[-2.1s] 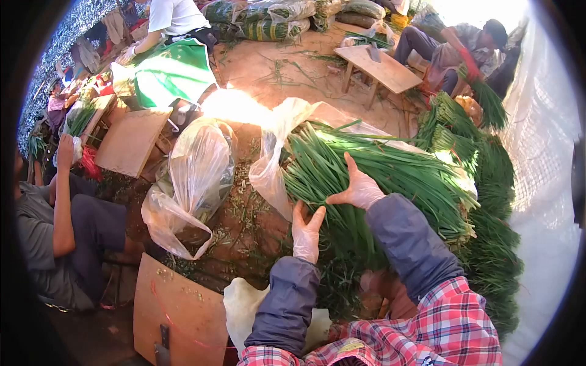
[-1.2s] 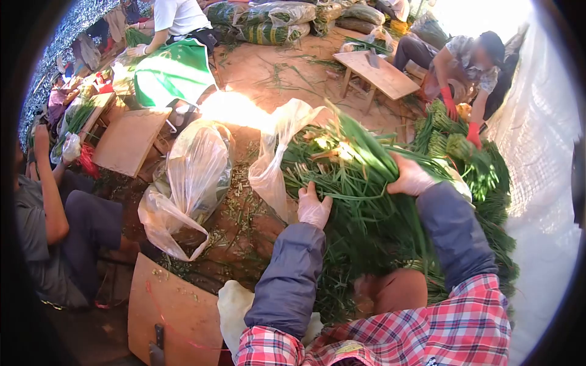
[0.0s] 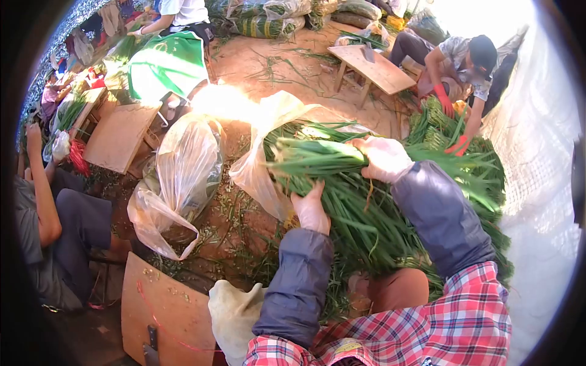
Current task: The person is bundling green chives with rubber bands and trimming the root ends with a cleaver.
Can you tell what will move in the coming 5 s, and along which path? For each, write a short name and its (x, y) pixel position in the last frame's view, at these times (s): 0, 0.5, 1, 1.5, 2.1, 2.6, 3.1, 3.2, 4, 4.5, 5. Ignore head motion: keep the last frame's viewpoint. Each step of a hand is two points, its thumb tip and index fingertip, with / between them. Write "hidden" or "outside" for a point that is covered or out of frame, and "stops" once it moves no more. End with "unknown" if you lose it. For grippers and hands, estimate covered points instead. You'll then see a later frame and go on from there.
bunch of green chives: hidden hidden (350, 192) (355, 176) (327, 196) (311, 189) (333, 188) (351, 178) (523, 176) (505, 189) (504, 189)
handful of green chives: (362, 160) (351, 143) hidden hidden hidden hidden hidden hidden hidden hidden hidden
handful of loose green chives: hidden hidden hidden hidden hidden hidden hidden hidden (343, 210) (338, 228) (368, 189)
left hand: (321, 179)/(303, 178) (324, 177)/(318, 178) (324, 204)/(314, 211) (337, 226)/(309, 221) (336, 208)/(320, 207) (332, 205)/(312, 209) (332, 204)/(317, 209) (329, 202)/(316, 209) (314, 198)/(312, 199) (307, 220)/(296, 215) (369, 190)/(374, 199)
right hand: (363, 170)/(352, 147) (346, 167)/(353, 122) (342, 180)/(347, 135) (374, 160)/(378, 130) (312, 184)/(319, 141) (313, 176)/(316, 123) (322, 166)/(330, 124) (346, 152)/(348, 112) unknown

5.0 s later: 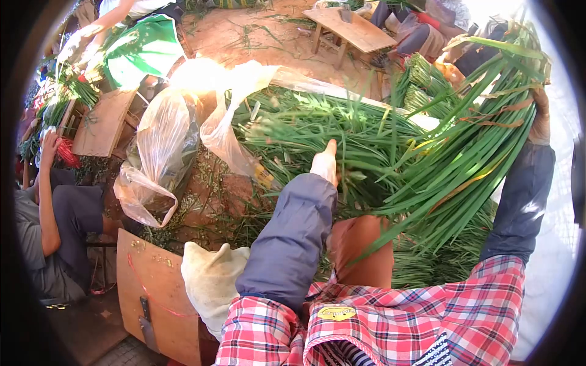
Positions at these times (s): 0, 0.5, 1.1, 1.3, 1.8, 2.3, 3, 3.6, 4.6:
bunch of green chives: (476, 142) (478, 122) (465, 133) (463, 132) (452, 138) (473, 155) (473, 155) (503, 171) (254, 278)
handful of loose green chives: (330, 142) (305, 168) (305, 168) (293, 191) (305, 162) (318, 140) (317, 128) (307, 143) hidden
left hand: (329, 142)/(338, 152) (303, 187)/(295, 182) (285, 207)/(279, 199) (273, 191)/(277, 188) (330, 174)/(284, 160) (320, 135)/(290, 127) (306, 132)/(276, 125) (241, 182)/(246, 185) (239, 265)/(251, 249)

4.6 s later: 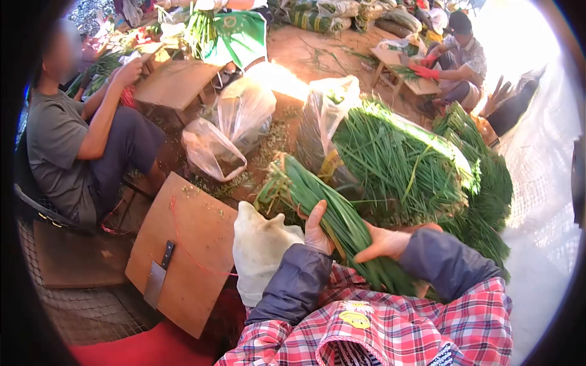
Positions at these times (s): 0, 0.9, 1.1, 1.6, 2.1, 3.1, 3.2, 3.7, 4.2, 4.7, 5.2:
bunch of green chives: (334, 215) (335, 235) (336, 243) (326, 215) (341, 213) (309, 194) (313, 204) (294, 231) (282, 240) (285, 239) (277, 238)
left hand: (322, 204)/(332, 197) (336, 231)/(352, 248) (344, 246)/(351, 252) (324, 262)/(327, 250) (338, 275)/(330, 242) (323, 257)/(317, 244) (323, 267)/(315, 253) (293, 304)/(292, 287) (279, 304)/(283, 296) (278, 302)/(280, 292) (267, 294)/(278, 284)
right hand: (356, 260)/(344, 223) (337, 273)/(344, 253) (343, 284)/(333, 261) (352, 218)/(344, 219) (375, 201)/(334, 184) (324, 199)/(318, 189) (347, 178)/(331, 172) (345, 156)/(339, 163) (352, 199)/(339, 176) (322, 188)/(317, 186) (377, 159)/(374, 153)

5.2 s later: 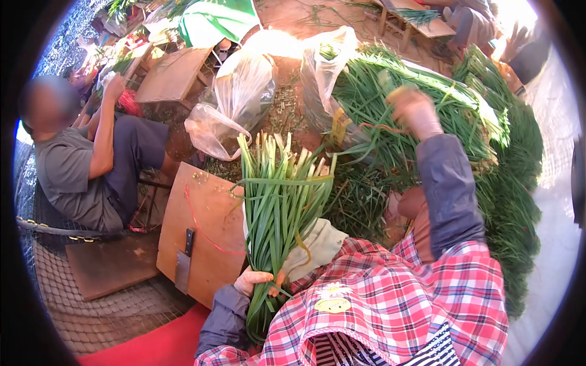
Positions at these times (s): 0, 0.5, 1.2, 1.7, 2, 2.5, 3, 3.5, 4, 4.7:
bunch of green chives: (277, 218) (279, 216) (278, 218) (279, 217) (271, 227) (271, 222) (282, 220) (289, 227) (290, 228) (289, 219)
left hand: (268, 278)/(283, 265) (268, 275)/(285, 259) (267, 274)/(287, 263) (267, 280)/(285, 264) (259, 287)/(270, 279) (266, 285)/(279, 268) (275, 289)/(281, 271) (281, 290)/(282, 266) (285, 292)/(280, 268) (268, 276)/(254, 251)
right hand: (382, 115)/(379, 108) (355, 128)/(349, 124) (370, 142)/(358, 147) (321, 211)/(319, 197) (374, 162)/(377, 160) (302, 215)/(311, 193) (309, 208)/(306, 210) (361, 177)/(364, 161) (384, 134)/(388, 137) (322, 221)/(322, 224)

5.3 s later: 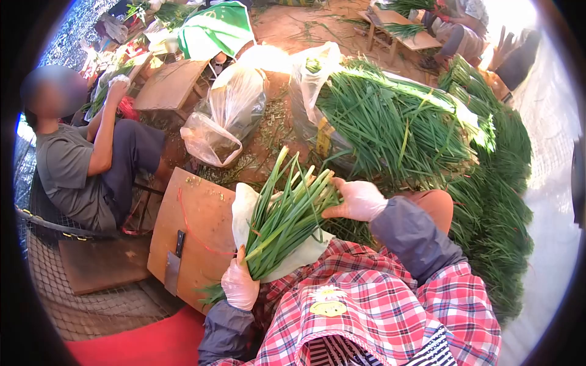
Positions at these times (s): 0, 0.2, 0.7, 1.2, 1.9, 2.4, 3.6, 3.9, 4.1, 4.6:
bunch of green chives: (282, 224) (286, 223) (280, 228) (279, 230) (274, 237) (280, 237) (281, 236) (263, 225) (255, 222) (249, 220)
left hand: (256, 273)/(240, 245) (259, 277)/(244, 246) (256, 274)/(238, 246) (253, 277)/(234, 248) (253, 276)/(231, 246) (246, 284)/(235, 249) (252, 277)/(238, 252) (247, 282)/(247, 265) (243, 284)/(247, 272) (242, 280)/(251, 273)
right hand: (325, 217)/(338, 180) (321, 211)/(323, 178) (375, 147)/(376, 147) (347, 194)/(351, 193) (306, 205)/(303, 197) (347, 182)/(349, 164) (316, 202)/(312, 197) (332, 168)/(331, 167) (351, 168)/(349, 161) (282, 197)/(283, 168)

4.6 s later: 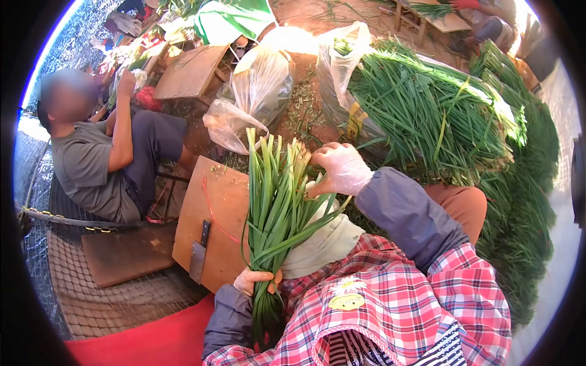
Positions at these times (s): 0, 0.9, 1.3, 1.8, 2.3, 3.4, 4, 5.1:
bunch of green chives: (277, 215) (279, 212) (278, 210) (281, 211) (286, 216) (326, 229) (316, 246) (306, 250)
left hand: (268, 277)/(278, 269) (270, 271)/(283, 267) (275, 273)/(285, 266) (273, 274)/(283, 269) (278, 276)/(284, 268) (296, 282)/(288, 254) (273, 289)/(270, 258) (279, 286)/(253, 253)
right hand: (312, 192)/(314, 160) (363, 143)/(368, 125) (304, 200)/(308, 206) (368, 160)/(374, 137) (381, 106)/(378, 109) (357, 190)/(347, 179) (339, 186)/(322, 176) (395, 169)/(395, 166)

